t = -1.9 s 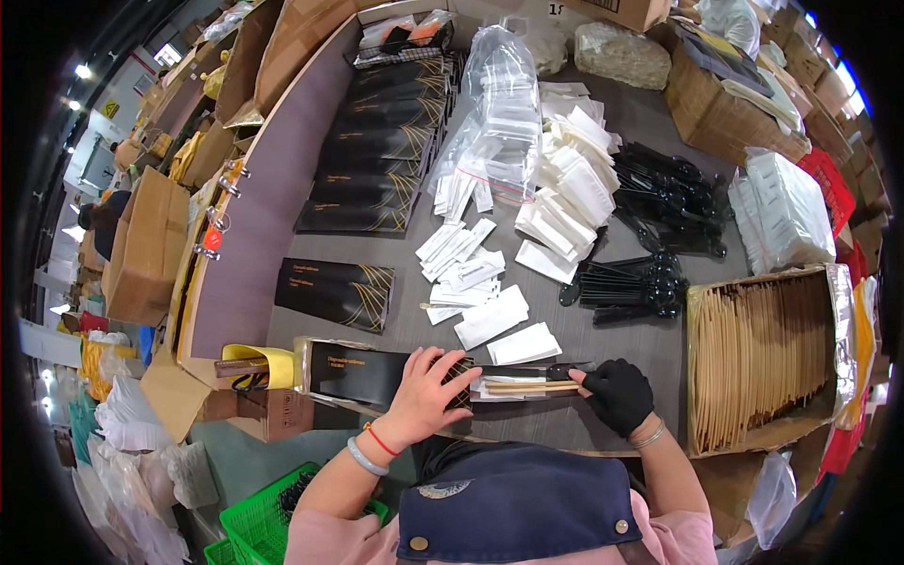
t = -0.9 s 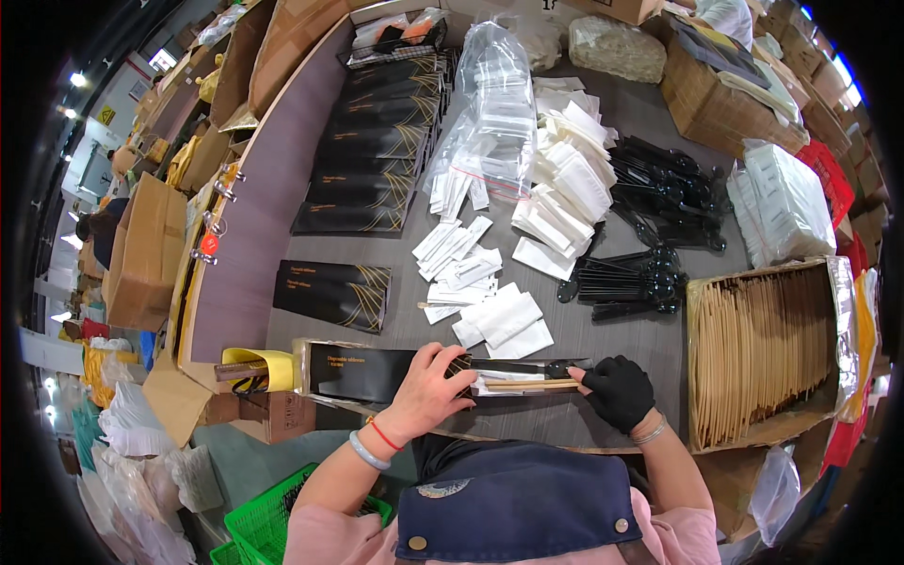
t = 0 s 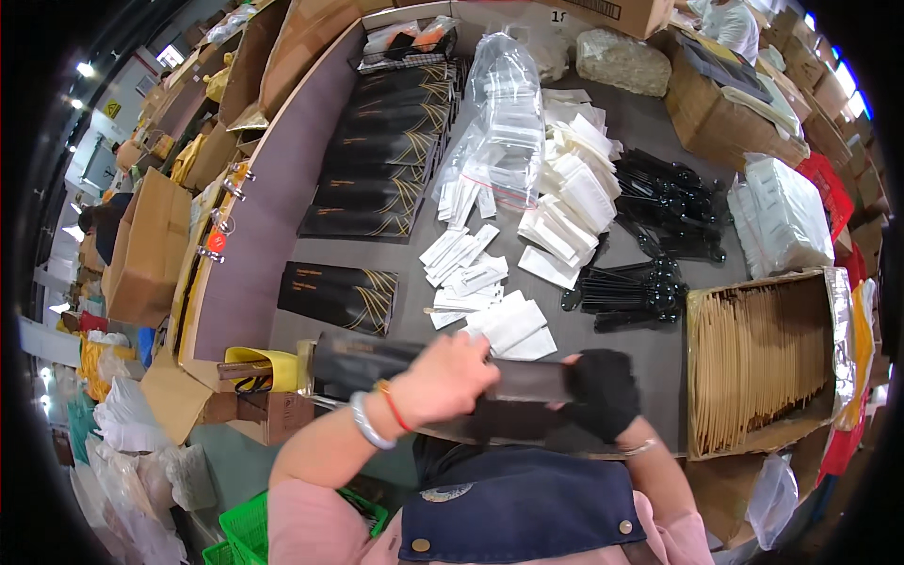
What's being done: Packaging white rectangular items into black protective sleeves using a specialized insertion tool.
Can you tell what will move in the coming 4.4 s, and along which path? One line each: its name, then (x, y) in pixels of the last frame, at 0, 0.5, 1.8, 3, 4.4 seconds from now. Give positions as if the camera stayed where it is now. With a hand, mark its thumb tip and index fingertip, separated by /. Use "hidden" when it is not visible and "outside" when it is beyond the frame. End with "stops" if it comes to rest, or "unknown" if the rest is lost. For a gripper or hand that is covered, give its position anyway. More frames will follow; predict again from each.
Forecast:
black sleeve with gold print: (387, 367) (337, 295) stops
black sleeve with gold print: hidden (383, 378) (383, 380) (396, 383) (416, 382)
pair of wooden chopsticks: hidden hidden hidden (602, 318) (528, 398)
black plastic spoon: hidden hidden (636, 323) (619, 329) hidden
white napkin and packet bundle: hidden hidden (523, 321) (519, 390) hidden
left hand: (463, 395)/(476, 379) (477, 387)/(446, 345) (506, 344)/(496, 325) (485, 423)/(500, 402) (503, 410)/(519, 365)
right hand: (559, 407)/(572, 368) (574, 415)/(588, 372) (746, 389)/(755, 379) (629, 331)/(630, 324) (535, 398)/(543, 392)

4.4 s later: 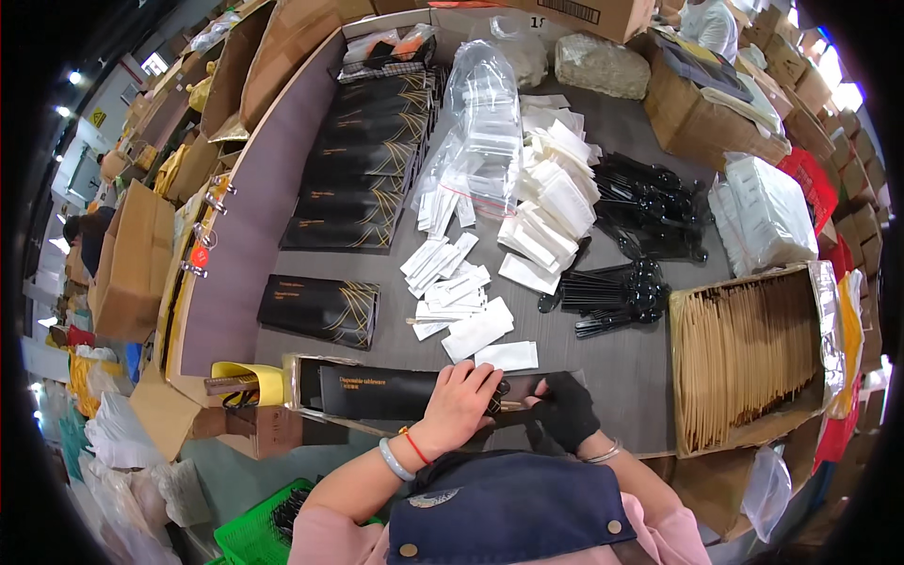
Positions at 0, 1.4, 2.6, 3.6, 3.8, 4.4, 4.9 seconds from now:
metal insertion tool: (525, 388) (476, 398) (540, 391) stops
black sleeve with gold print: (401, 394) (320, 308) stops
black sleeve with gold print: hidden (371, 385) (392, 393) (382, 390) (381, 393) (370, 392) (390, 392)
pair of wooden chopsticks: hidden hidden (658, 299) (586, 323) (573, 335) (521, 401) (501, 403)
black plastic spoon: hidden hidden hidden (608, 316) (595, 326) (511, 387) hidden
white napkin and packet bundle: (479, 328) (479, 328) (488, 326) (507, 397) (506, 397) (499, 398) hidden
left hand: (490, 419)/(504, 373) (464, 386)/(441, 343) (469, 355)/(460, 342) (474, 444)/(484, 408) (473, 446)/(483, 410) (456, 425)/(465, 380) (480, 418)/(494, 378)
right hand: (521, 405)/(529, 399) (487, 421)/(492, 377) (670, 348)/(671, 341) (619, 331)/(620, 321) (605, 343)/(605, 335) (563, 407)/(551, 385) (526, 410)/(519, 393)

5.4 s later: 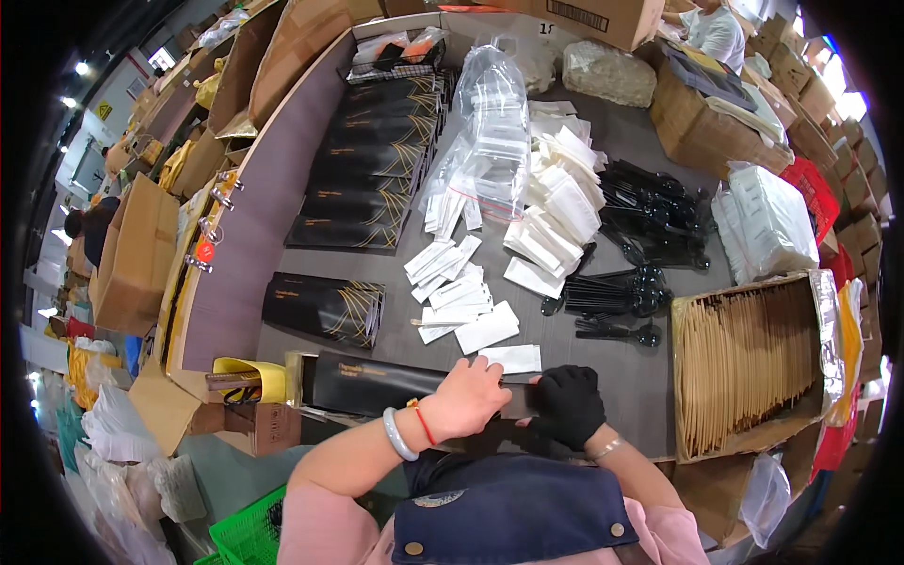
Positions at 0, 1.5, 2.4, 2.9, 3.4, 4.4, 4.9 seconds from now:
black sleeve with gold print: (395, 387) (325, 305) stops
pair of wooden chopsticks: hidden hidden hidden (783, 342) (630, 300) (629, 307) (546, 366)
black plastic spoon: hidden (618, 328) (618, 328) (618, 328) (618, 328) (619, 342) (526, 396)
white napkin and packet bundle: hidden hidden (497, 324) (493, 318) (479, 303) (512, 400) (507, 401)
left hand: (477, 413)/(492, 398) (448, 296)/(442, 287) (479, 345)/(475, 332) (484, 330)/(471, 321) (471, 318)/(459, 312) (491, 401)/(498, 390) (476, 441)/(488, 410)
right hand: (527, 419)/(541, 379) (730, 388)/(740, 383) (738, 386)/(743, 378) (747, 380)/(749, 375) (641, 344)/(650, 327) (646, 346)/(650, 343) (563, 399)/(564, 394)

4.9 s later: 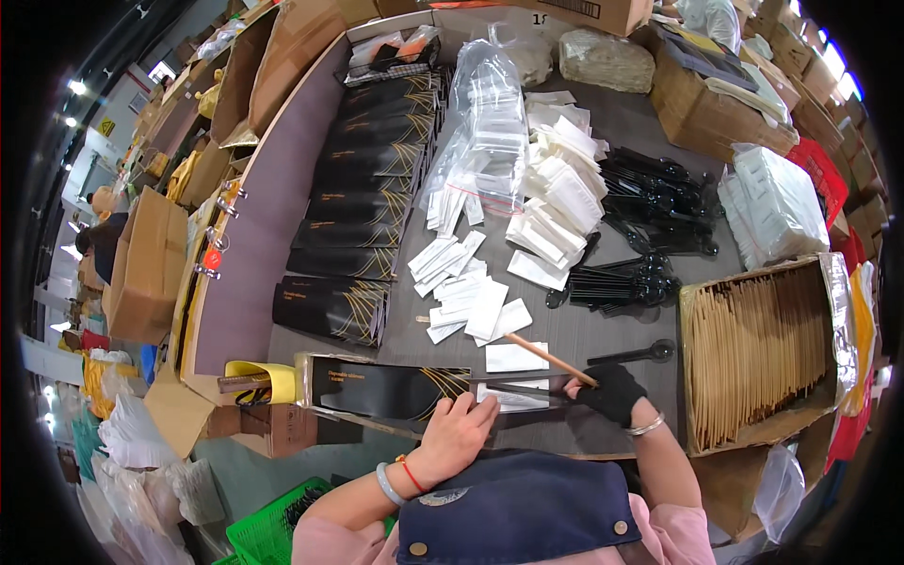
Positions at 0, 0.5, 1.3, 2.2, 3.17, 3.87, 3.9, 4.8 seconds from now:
metal insertion tool: (552, 391) (552, 391) (515, 387) (483, 393) (550, 386) stops
black sleeve with gold print: (390, 391) (374, 391) (379, 386) (327, 314) stops
pair of wooden chopsticks: (551, 360) (522, 393) hidden hidden hidden hidden hidden hidden
pair of wooden chopsticks: hidden hidden hidden hidden hidden (607, 333) (605, 333) (508, 401)
black plastic spoon: (528, 391) (511, 373) hidden hidden hidden hidden hidden hidden
black plastic spoon: (631, 355) (631, 355) (631, 355) (631, 355) (631, 355) (643, 351) (638, 351) (500, 388)
white napkin and packet bundle: (486, 308) (486, 308) (486, 308) (486, 308) (489, 310) (523, 393) (521, 395) (500, 404)
left hand: (483, 437)/(493, 406) (463, 423)/(461, 375) (464, 400)/(480, 385) (471, 394)/(444, 357) (482, 317)/(468, 309) (503, 389)/(511, 371) (501, 396)/(510, 380) (478, 423)/(482, 377)
right hand: (569, 393)/(570, 388) (569, 394)/(556, 378) (535, 413)/(543, 369) (505, 421)/(514, 379) (747, 382)/(750, 379) (639, 358)/(643, 347) (639, 359)/(643, 349) (537, 406)/(523, 389)

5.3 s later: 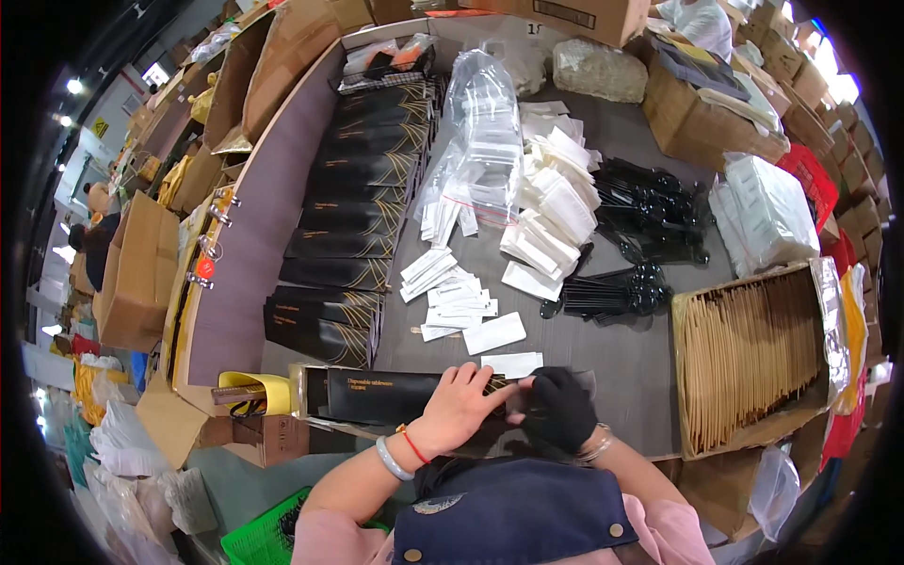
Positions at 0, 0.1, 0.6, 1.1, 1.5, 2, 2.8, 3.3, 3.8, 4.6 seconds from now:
metal insertion tool: (518, 398) (520, 402) (531, 392) (484, 401) (516, 403) stops
black sleeve with gold print: (401, 397) (396, 400) (320, 331) stops
black sleeve with gold print: hidden hidden (372, 397) (378, 396) (392, 395) (392, 395) (392, 395) (395, 396) (385, 400) (405, 397)
pair of wooden chopsticks: hidden hidden hidden hidden hidden hidden (583, 311) (573, 337) (528, 395) hidden
black plastic spoon: hidden hidden hidden hidden hidden hidden (588, 321) (575, 345) (513, 393) hidden
white napkin and packet bundle: (494, 333) (494, 333) (494, 333) (494, 333) (494, 333) (504, 334) (529, 377) (527, 403) (508, 411) hidden
left hand: (482, 418)/(506, 388) (480, 413)/(498, 398) (468, 403)/(435, 362) (466, 389)/(442, 347) (449, 297)/(444, 289) (487, 346)/(483, 330) (513, 391)/(505, 379) (498, 420)/(519, 403) (473, 436)/(486, 408) (492, 414)/(507, 399)
right hand: (512, 415)/(521, 387) (530, 419)/(540, 382) (564, 422)/(579, 380) (487, 430)/(491, 380) (737, 385)/(750, 382) (736, 390)/(746, 376) (623, 316)/(626, 308) (601, 349)/(607, 339) (570, 407)/(565, 387) (517, 419)/(530, 388)

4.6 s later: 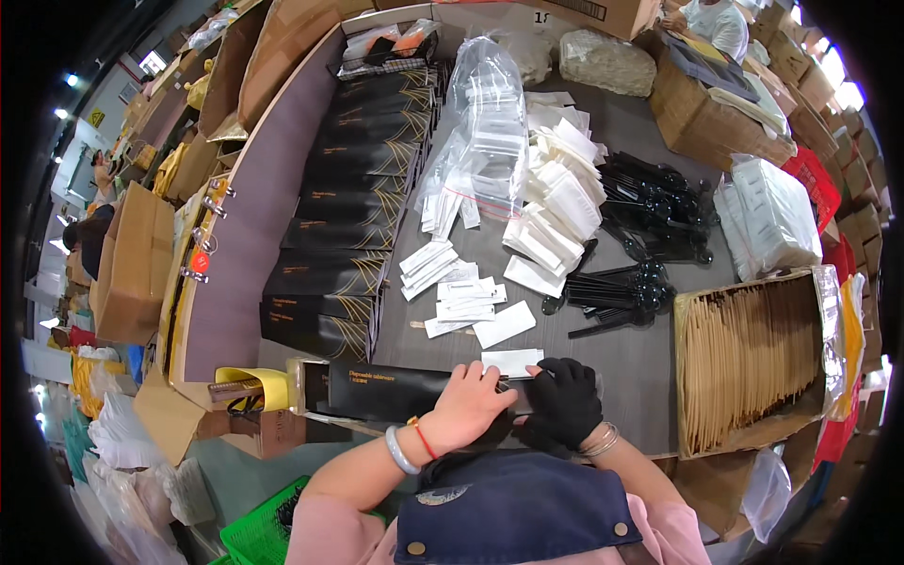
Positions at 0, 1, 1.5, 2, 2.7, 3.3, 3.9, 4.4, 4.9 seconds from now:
metal insertion tool: (523, 397) (489, 404) (520, 399) (520, 399) (520, 399) (520, 399) (520, 399) (520, 399) (545, 371)
black sleeve with gold print: (404, 394) (317, 316) (317, 316) (317, 316) (317, 316) (317, 316) (317, 316) (317, 316) hidden
black sleeve with gold print: hidden (373, 395) (389, 402) (389, 402) (389, 402) (404, 397) (375, 397) (410, 396) (324, 315)
pair of wooden chopsticks: hidden hidden hidden hidden (586, 309) (571, 343) (518, 407) hidden hidden
black plastic spoon: (609, 326) (609, 326) (609, 326) (609, 326) (598, 330) (578, 354) (512, 389) hidden hidden
white napkin and packet bundle: (504, 323) (504, 323) (504, 323) (510, 323) (523, 342) (535, 399) (495, 406) hidden hidden
left hand: (492, 410)/(507, 396) (470, 406)/(435, 357) (457, 296)/(457, 281) (495, 339)/(487, 329) (504, 344)/(512, 337) (510, 417)/(526, 390) (460, 429)/(459, 387) (494, 420)/(507, 375) (394, 345)/(395, 323)
right hand: (517, 416)/(531, 385) (491, 431)/(502, 391) (727, 379)/(740, 375) (732, 385)/(740, 378) (618, 327)/(619, 319) (602, 359)/(606, 353) (563, 407)/(552, 387) (518, 411)/(523, 394) (572, 406)/(593, 365)

